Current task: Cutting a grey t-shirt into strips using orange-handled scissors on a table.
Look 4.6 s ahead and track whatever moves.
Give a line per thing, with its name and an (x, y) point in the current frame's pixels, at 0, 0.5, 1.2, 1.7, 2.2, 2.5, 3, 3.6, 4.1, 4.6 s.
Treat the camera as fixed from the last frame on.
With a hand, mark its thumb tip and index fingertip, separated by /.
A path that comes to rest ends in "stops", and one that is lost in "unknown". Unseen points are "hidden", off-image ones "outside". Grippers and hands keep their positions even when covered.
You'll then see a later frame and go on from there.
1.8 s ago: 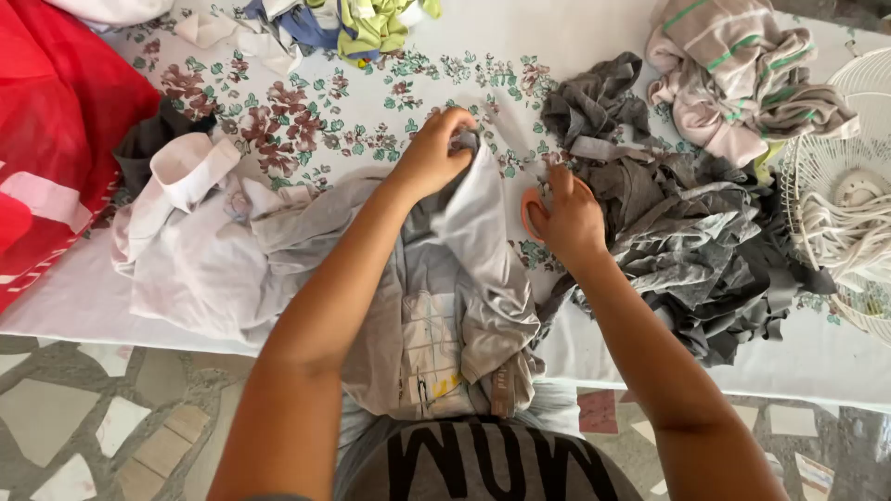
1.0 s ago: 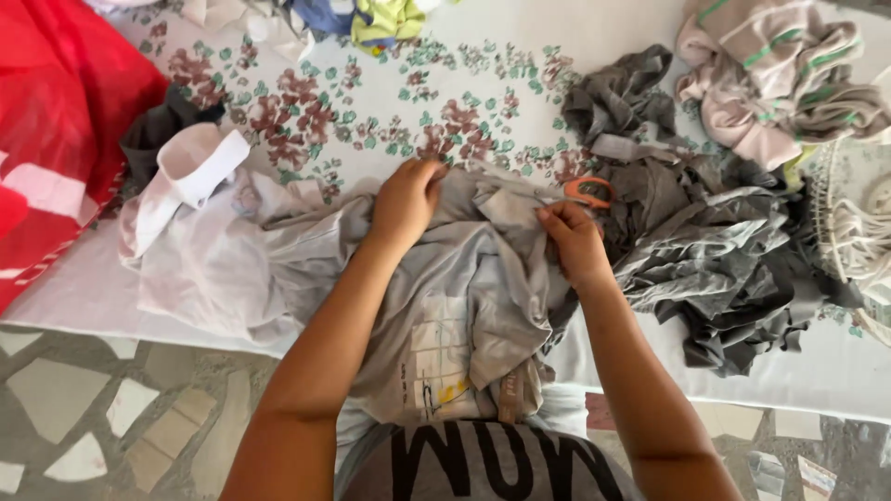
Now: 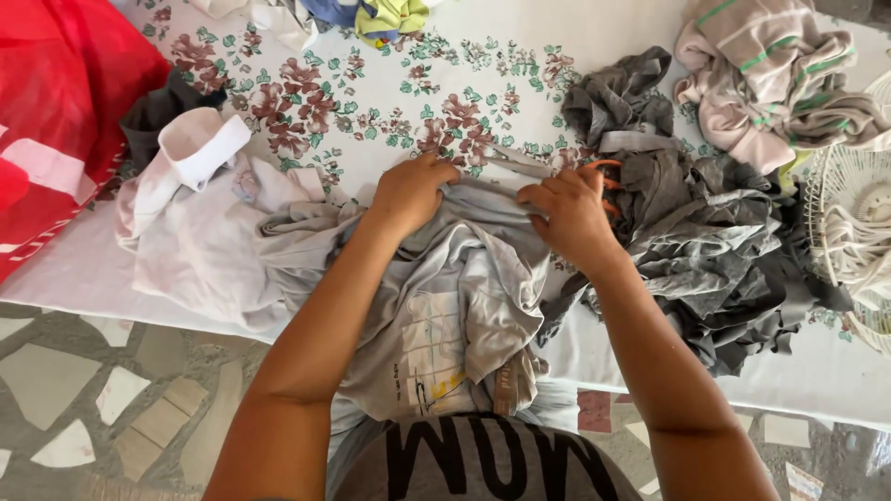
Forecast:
light grey t-shirt: (439, 292) (440, 290) (454, 271) (442, 287) (424, 285) (429, 264) (424, 271) (423, 259) (405, 262) (381, 254)
orange-handled scissors: (560, 174) (560, 174) (560, 174) (560, 174) (560, 174) (560, 174) (558, 147) (561, 175) (567, 187) (589, 142)
left hand: (438, 194)/(452, 183) (430, 169)/(441, 162) (453, 181)/(458, 144) (451, 150)/(452, 128) (498, 255)/(478, 192) (474, 209)/(480, 140) (475, 212)/(467, 153) (471, 186)/(444, 127) (450, 194)/(415, 121) (477, 243)/(473, 194)
right hand: (532, 221)/(527, 200) (557, 202)/(556, 191) (622, 171)/(637, 156) (583, 203)/(580, 176) (524, 225)/(515, 208) (515, 215)/(509, 192) (572, 205)/(586, 197) (555, 224)/(552, 199) (567, 235)/(554, 213) (581, 211)/(569, 183)

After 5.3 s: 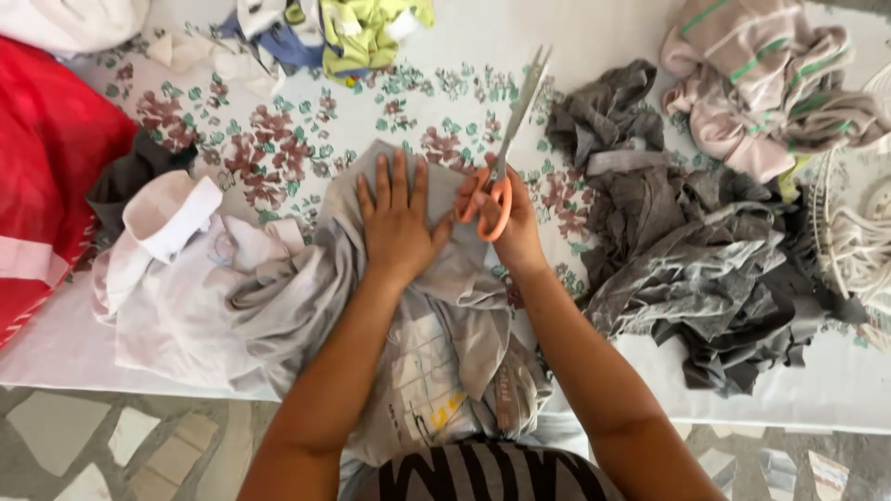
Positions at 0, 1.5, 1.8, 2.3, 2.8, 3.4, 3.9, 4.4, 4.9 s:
orange-handled scissors: (498, 170) (507, 189) (504, 222) (589, 258) (565, 248) (551, 245) stops
left hand: (453, 221)/(422, 166) (444, 225)/(412, 176) (441, 224)/(397, 174) (492, 206)/(492, 206) (482, 207)/(505, 197) (481, 211)/(498, 205) (482, 213)/(497, 209) (495, 221)/(504, 218) (476, 224)/(489, 209)
right hand: (478, 198)/(491, 158) (493, 202)/(513, 178) (529, 243)/(511, 215) (629, 276)/(611, 256) (598, 268)/(578, 243) (583, 272)/(562, 243) (586, 263)/(564, 247) (573, 270)/(559, 243) (579, 259)/(558, 242)

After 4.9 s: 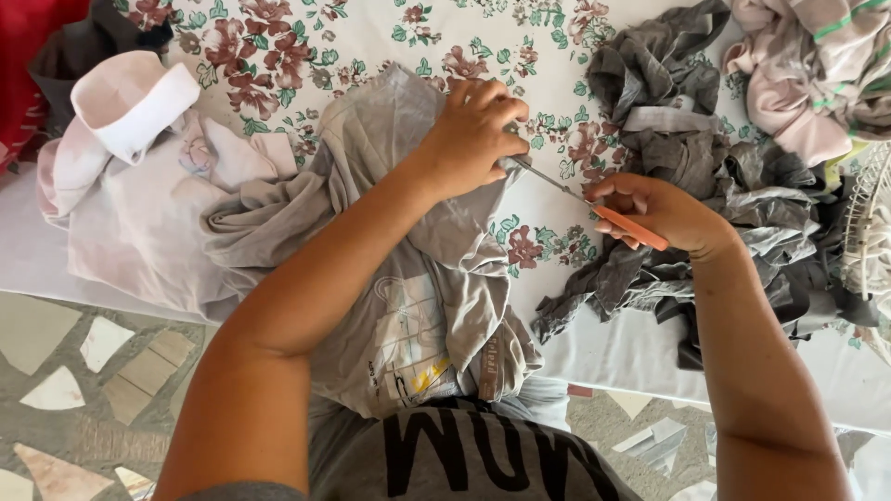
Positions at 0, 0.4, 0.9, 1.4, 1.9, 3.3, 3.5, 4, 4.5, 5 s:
light grey t-shirt: (404, 257) (407, 259) (406, 263) (383, 247) (382, 257) (393, 254) (393, 253) (396, 254) (394, 236) (392, 259)
orange-handled scissors: (588, 205) (573, 202) (562, 198) (563, 192) (564, 208) (552, 195) (552, 195) (549, 186) (554, 186) (536, 203)
left hand: (503, 167)/(521, 151) (501, 179)/(512, 156) (504, 183)/(515, 159) (511, 237)/(522, 189) (480, 200)/(500, 177) (479, 181)/(484, 111) (480, 181)/(482, 109) (484, 176)/(487, 117) (541, 263)/(551, 200) (531, 269)/(543, 212)
right hand: (609, 223)/(589, 200) (583, 235)/(575, 203) (568, 228)/(565, 200) (572, 214)/(565, 193) (575, 237)/(573, 204) (557, 223)/(557, 192) (555, 222)/(554, 192) (557, 213)/(552, 189) (558, 214)/(561, 197) (542, 222)/(548, 196)

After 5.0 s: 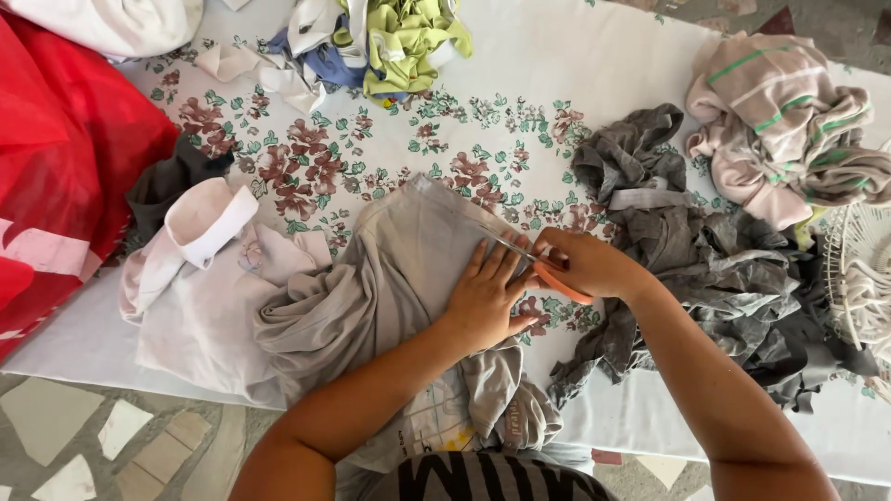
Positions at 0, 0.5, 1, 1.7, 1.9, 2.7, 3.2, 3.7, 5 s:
orange-handled scissors: (529, 256) (524, 248) (522, 246) (506, 238) (500, 236) (482, 233) (456, 219) (541, 202) (569, 231)
light grey hem strip: hidden hidden hidden hidden hidden hidden hidden (465, 207) (665, 184)
left hand: (531, 317)/(536, 264) (527, 314)/(530, 266) (528, 314)/(526, 271) (527, 317)/(528, 268) (531, 319)/(527, 272) (535, 330)/(542, 272) (535, 332)/(541, 272) (531, 274)/(540, 242) (484, 259)/(482, 232)
right hand: (536, 272)/(540, 250) (533, 272)/(539, 241) (530, 268)/(533, 241) (522, 255)/(518, 230) (510, 260)/(513, 231) (479, 256)/(497, 231) (451, 236)/(468, 213) (551, 232)/(548, 192) (668, 181)/(677, 164)

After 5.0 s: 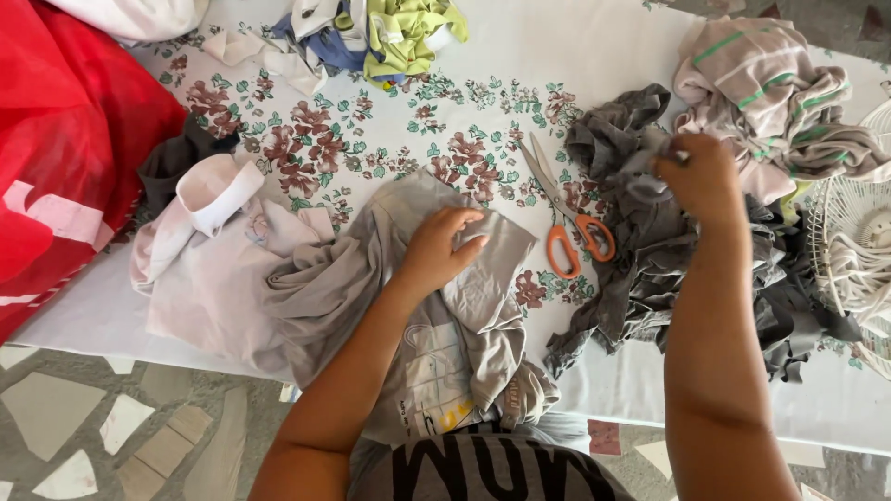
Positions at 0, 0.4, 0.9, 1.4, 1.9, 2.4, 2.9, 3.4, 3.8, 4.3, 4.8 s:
light grey t-shirt: (418, 306) (417, 306) (415, 319) (446, 276) (444, 301) (493, 324) (514, 311) (478, 353) (518, 315) (500, 306) (482, 330)
light grey hem strip: (651, 164) (584, 126) (542, 138) stops
light grey fabric strip: (646, 185) (610, 112) (583, 117) stops
left hand: (482, 240)/(479, 215) (481, 247)/(485, 228) (410, 244)/(402, 228) (413, 191)/(384, 133) (485, 281)/(499, 265) (372, 248)/(380, 216) (459, 282)/(464, 251) (473, 314)/(485, 282) (442, 328)/(426, 334) (358, 276)/(347, 235) (426, 270)/(440, 243)
right hand: (655, 165)/(663, 150) (611, 135)/(639, 92) (509, 268)/(511, 254) (525, 242)/(525, 211) (473, 296)/(480, 223) (672, 249)/(653, 243) (606, 213)/(602, 204) (517, 283)/(498, 276) (699, 193)/(710, 182) (655, 238)/(650, 218) (494, 306)/(483, 264)

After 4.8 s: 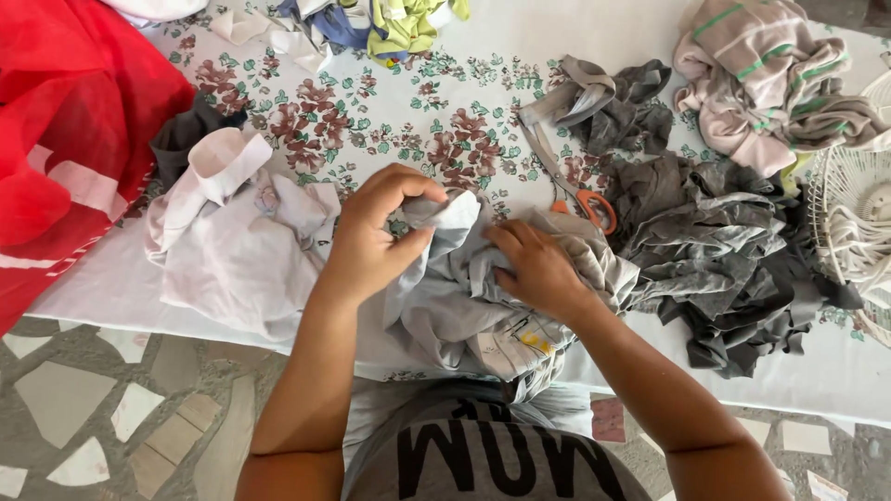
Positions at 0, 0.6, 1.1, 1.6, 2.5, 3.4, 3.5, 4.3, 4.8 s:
light grey t-shirt: (487, 292) (460, 296) (459, 282) (402, 302) (414, 280) (410, 251) (404, 240) (400, 249) (407, 257)
orange-handled scissors: (571, 189) (571, 189) (571, 189) (571, 189) (571, 189) (568, 184) (573, 170) (574, 183) (574, 183)
left hand: (432, 227)/(445, 196) (422, 196)/(426, 186) (379, 267)/(385, 257) (329, 279)/(345, 265) (360, 116)/(350, 100) (425, 139)/(413, 96) (468, 176)/(474, 151) (461, 175)/(462, 174) (471, 181)/(464, 165)
right hand: (499, 276)/(488, 234) (423, 291)/(406, 276) (554, 276)/(553, 213) (461, 362)/(452, 305) (552, 278)/(567, 276) (573, 213)/(582, 194) (576, 210)/(590, 194) (554, 268)/(560, 250) (575, 267)/(583, 271)

